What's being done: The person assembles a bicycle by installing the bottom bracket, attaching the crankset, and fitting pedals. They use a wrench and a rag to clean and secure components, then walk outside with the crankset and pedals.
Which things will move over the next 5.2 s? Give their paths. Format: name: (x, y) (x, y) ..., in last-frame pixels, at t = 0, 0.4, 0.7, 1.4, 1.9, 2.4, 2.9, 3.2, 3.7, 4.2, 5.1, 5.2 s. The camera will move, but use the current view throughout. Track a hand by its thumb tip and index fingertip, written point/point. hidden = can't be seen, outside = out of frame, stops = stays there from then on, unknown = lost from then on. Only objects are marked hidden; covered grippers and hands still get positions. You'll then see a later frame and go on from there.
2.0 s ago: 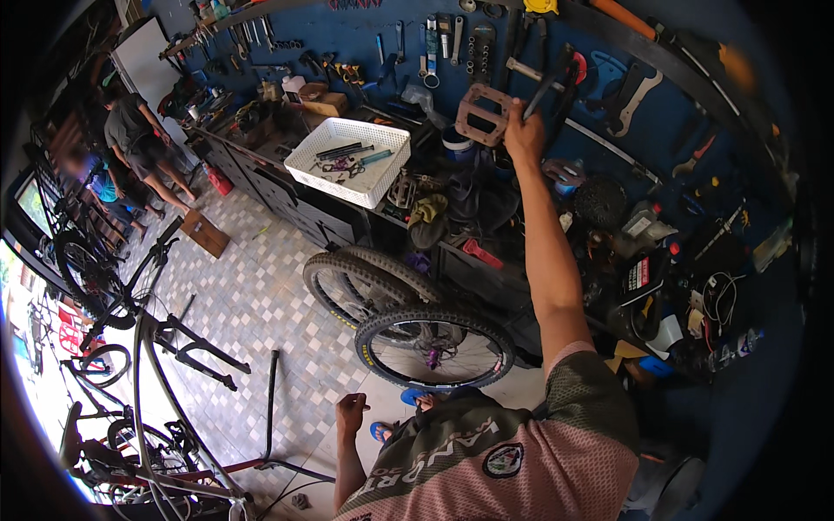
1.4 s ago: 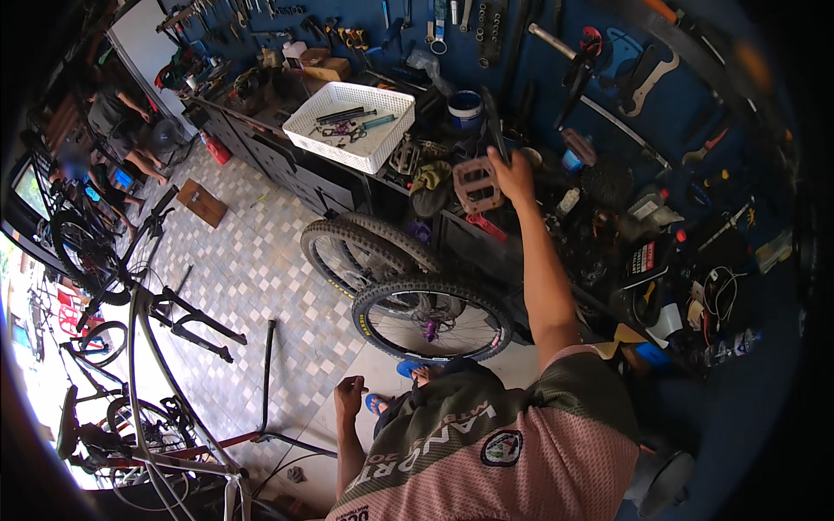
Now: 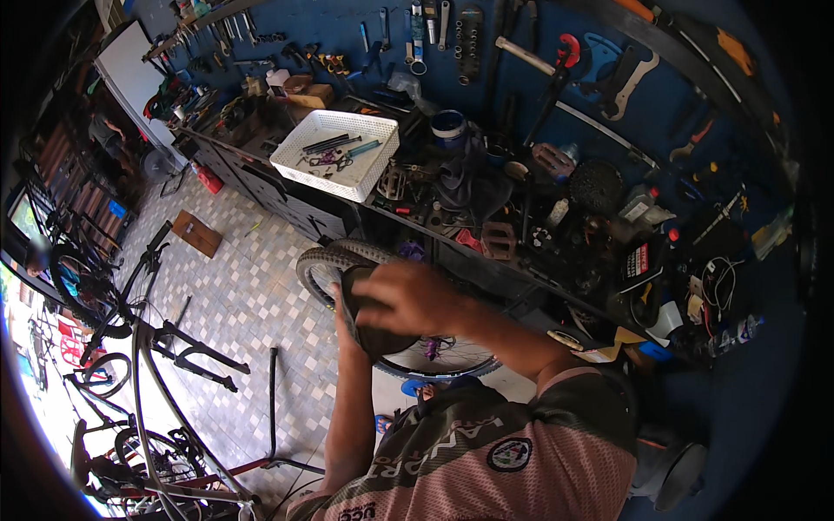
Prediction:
crankset with chainring, spindle and pedal: (553, 94) (561, 89) (551, 87) (464, 60) (266, 392) (270, 479) (288, 487) (274, 474) (264, 483) (266, 490) (261, 519) outside
olive green and grey rag: (374, 315) (374, 344) (329, 327) (291, 382) (220, 410) (259, 506) outside outside (248, 511) (240, 497) outside outside
left hand: (337, 287)/(358, 273) (394, 319)/(388, 299) (350, 327)/(339, 298) (274, 359)/(275, 339) (238, 415)/(209, 396) (264, 485)/(259, 483) (240, 515)/(237, 517) outside (251, 514)/(231, 501) (242, 500)/(244, 489) outside/(246, 517) outside/(244, 519)
right hand: (366, 320)/(364, 291) (552, 110)/(576, 96) (533, 99)/(540, 87) (430, 74)/(441, 59) (277, 410)/(265, 379) (301, 487)/(283, 468) (305, 495)/(289, 478) (295, 483)/(279, 469) (285, 498)/(262, 484) (286, 500)/(264, 484) outside outside

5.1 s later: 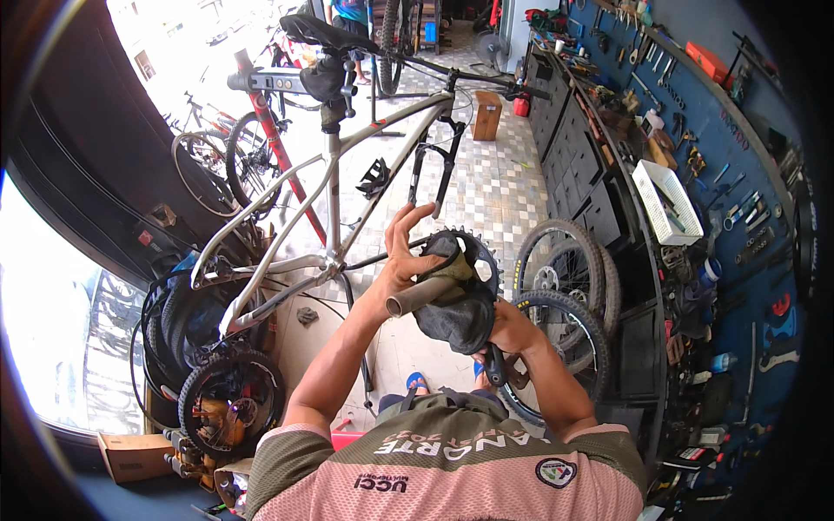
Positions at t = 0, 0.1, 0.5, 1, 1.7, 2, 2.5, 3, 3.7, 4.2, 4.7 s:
crankset with chainring, spindle and pedal: (472, 280) (470, 276) (464, 257) (484, 240) (453, 251) (433, 263) (457, 264) (500, 222) (455, 200) (438, 196) (437, 208)
olive green and grey rag: (452, 294) (451, 291) (450, 274) (383, 269) (424, 233) (400, 243) (302, 253) (420, 278) (461, 279) (429, 287) (420, 273)
left hand: (455, 297)/(457, 263) (454, 289)/(456, 261) (445, 262)/(445, 245) (363, 249)/(372, 241) (423, 216)/(431, 221) (376, 223)/(395, 220) (262, 248)/(287, 227) (417, 276)/(422, 254) (451, 249)/(450, 246) (405, 238)/(414, 242) (422, 227)/(415, 234)
right hand: (463, 329)/(460, 331) (462, 330)/(459, 328) (449, 298)/(451, 266) (465, 268)/(462, 252) (446, 271)/(457, 247) (430, 288)/(439, 262) (444, 283)/(449, 273) (548, 223)/(486, 209) (495, 196)/(445, 206) (417, 237)/(424, 212) (418, 252)/(429, 206)

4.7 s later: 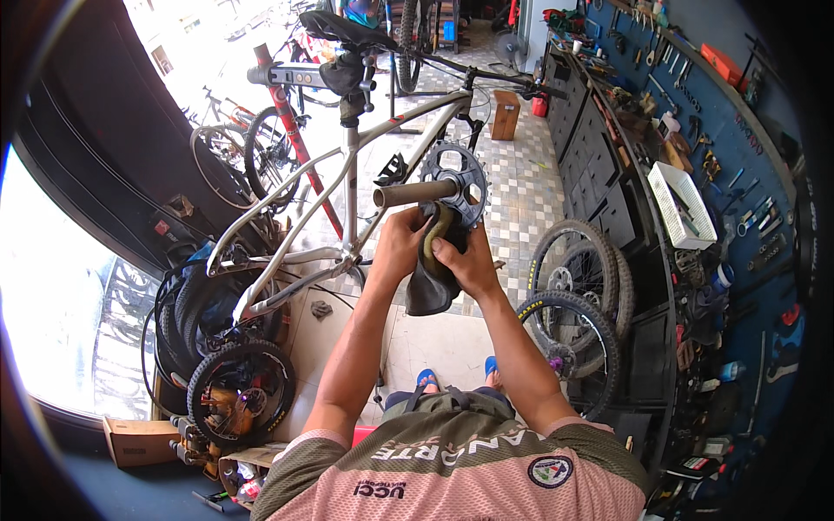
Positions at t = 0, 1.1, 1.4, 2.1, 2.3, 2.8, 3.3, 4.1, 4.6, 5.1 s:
crankset with chainring, spindle and pedal: (452, 201) (486, 226) (480, 236) (486, 227) (488, 227) (500, 227) (497, 225) (493, 243) (458, 246) (468, 233)
olive green and grey rag: (434, 266) (443, 289) (449, 300) (452, 303) (455, 303) (463, 306) (462, 303) (458, 319) (442, 314) (442, 309)
left hand: (438, 220)/(430, 227) (454, 262)/(457, 238) (458, 264)/(458, 250) (461, 282)/(449, 282) (466, 266)/(449, 274) (480, 257)/(469, 253) (450, 286)/(453, 278) (467, 287)/(467, 294) (449, 282)/(450, 274) (442, 299)/(438, 282)
right hand: (432, 243)/(445, 199) (512, 218)/(474, 211) (504, 229)/(470, 223) (512, 222)/(478, 221) (512, 222)/(476, 222) (526, 222)/(489, 215) (524, 219)/(493, 211) (510, 237)/(489, 224) (479, 235)/(451, 233) (488, 224)/(466, 216)

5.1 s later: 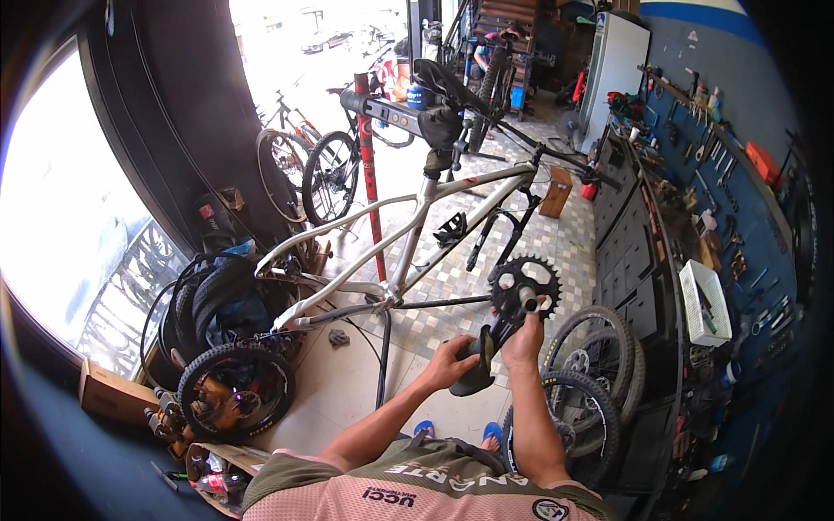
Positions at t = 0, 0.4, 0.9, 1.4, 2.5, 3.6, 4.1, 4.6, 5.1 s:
crankset with chainring, spindle and pedal: (517, 302) (557, 300) (481, 320) (482, 340) (510, 351) (511, 347) (455, 345) (463, 340) (476, 340)
olive green and grey rag: (474, 366) (407, 393) (486, 365) (485, 372) (539, 319) (539, 331) (553, 374) (540, 382) (523, 402)
left hand: (477, 357)/(476, 341) (436, 377)/(428, 351) (482, 359)/(480, 355) (484, 364)/(479, 357) (504, 384)/(500, 387) (501, 381)/(503, 380) (459, 344)/(465, 349) (473, 343)/(477, 351) (482, 344)/(484, 351)
right hand: (537, 297)/(519, 287) (587, 292)/(561, 281) (480, 344)/(494, 314) (488, 363)/(482, 368) (538, 322)/(539, 304) (555, 312)/(559, 323) (585, 347)/(565, 351) (544, 368)/(542, 366) (521, 384)/(518, 381)

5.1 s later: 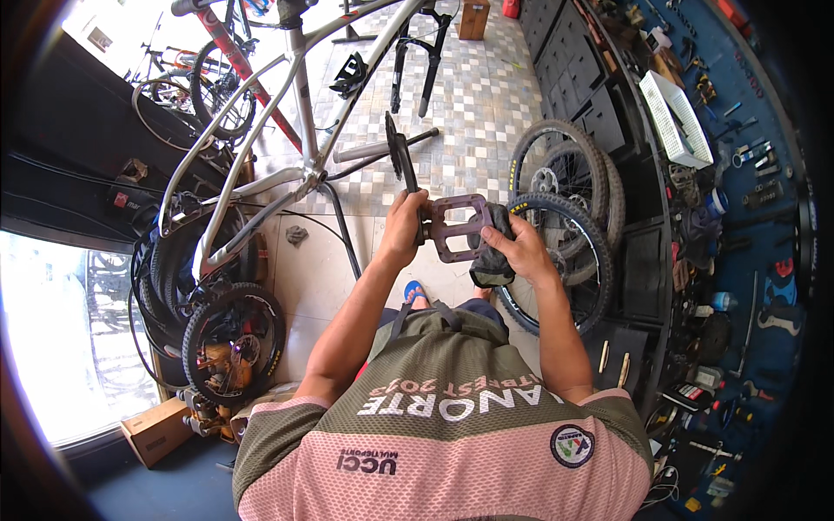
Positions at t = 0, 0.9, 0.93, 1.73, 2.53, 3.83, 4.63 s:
crankset with chainring, spindle and pedal: (413, 189) (414, 206) (412, 205) (410, 222) (407, 224) (417, 203) (419, 207)
olive green and grey rag: (494, 250) (492, 264) (493, 263) (488, 257) (476, 255) (458, 233) (481, 220)
left hand: (422, 191)/(428, 199) (423, 213)/(432, 217) (423, 214)/(431, 218) (423, 229)/(431, 232) (409, 223)/(425, 227) (398, 186)/(428, 202) (435, 214)/(437, 203)
right hand: (484, 229)/(480, 225) (485, 243)/(482, 240) (484, 243)/(481, 240) (472, 244)/(470, 235) (463, 238)/(461, 233) (445, 213)/(442, 209) (480, 177)/(467, 177)

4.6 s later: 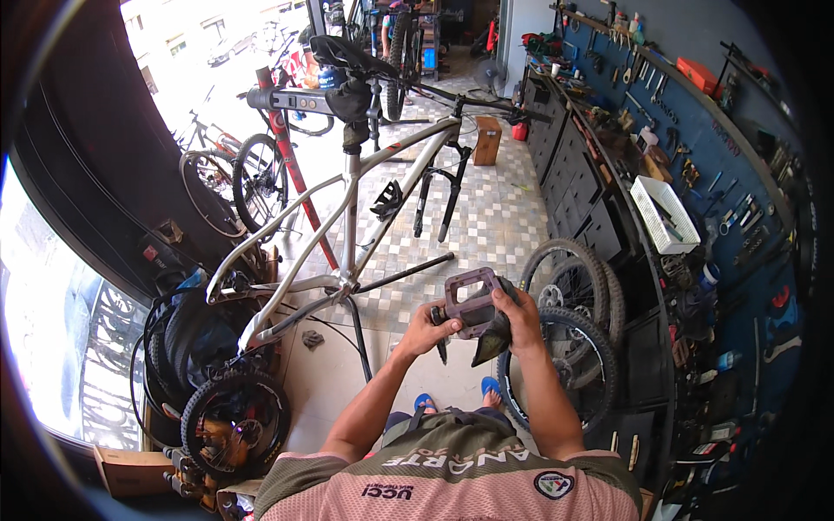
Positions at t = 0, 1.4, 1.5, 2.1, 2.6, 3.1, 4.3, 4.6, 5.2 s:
black crank arm with mauve pedal: (682, 352) (682, 352) (682, 352) (682, 352) (679, 356) (694, 332) (616, 324) (621, 308) (555, 231)
crankset with chainring, spindle and pedal: (447, 317) (437, 367) (453, 366) (563, 371) (599, 358) (625, 344) (615, 346) (581, 286) (533, 216)
olive green and grey rag: (496, 328) (560, 379) (583, 381) (677, 298) (677, 298) (677, 298) hidden hidden hidden
left hand: (461, 321)/(461, 314) (452, 349)/(437, 365) (470, 352)/(454, 367) (578, 354)/(560, 368) (613, 339)/(598, 350) (638, 321)/(626, 329) (637, 337)/(625, 338) (598, 267)/(592, 279) (531, 206)/(523, 210)
right hand: (498, 291)/(487, 292) (567, 355)/(568, 364) (600, 354)/(598, 368) (698, 316)/(706, 324) (697, 347)/(696, 357) (709, 312)/(706, 319) (624, 311)/(613, 313) (626, 286)/(617, 278) (552, 212)/(550, 210)

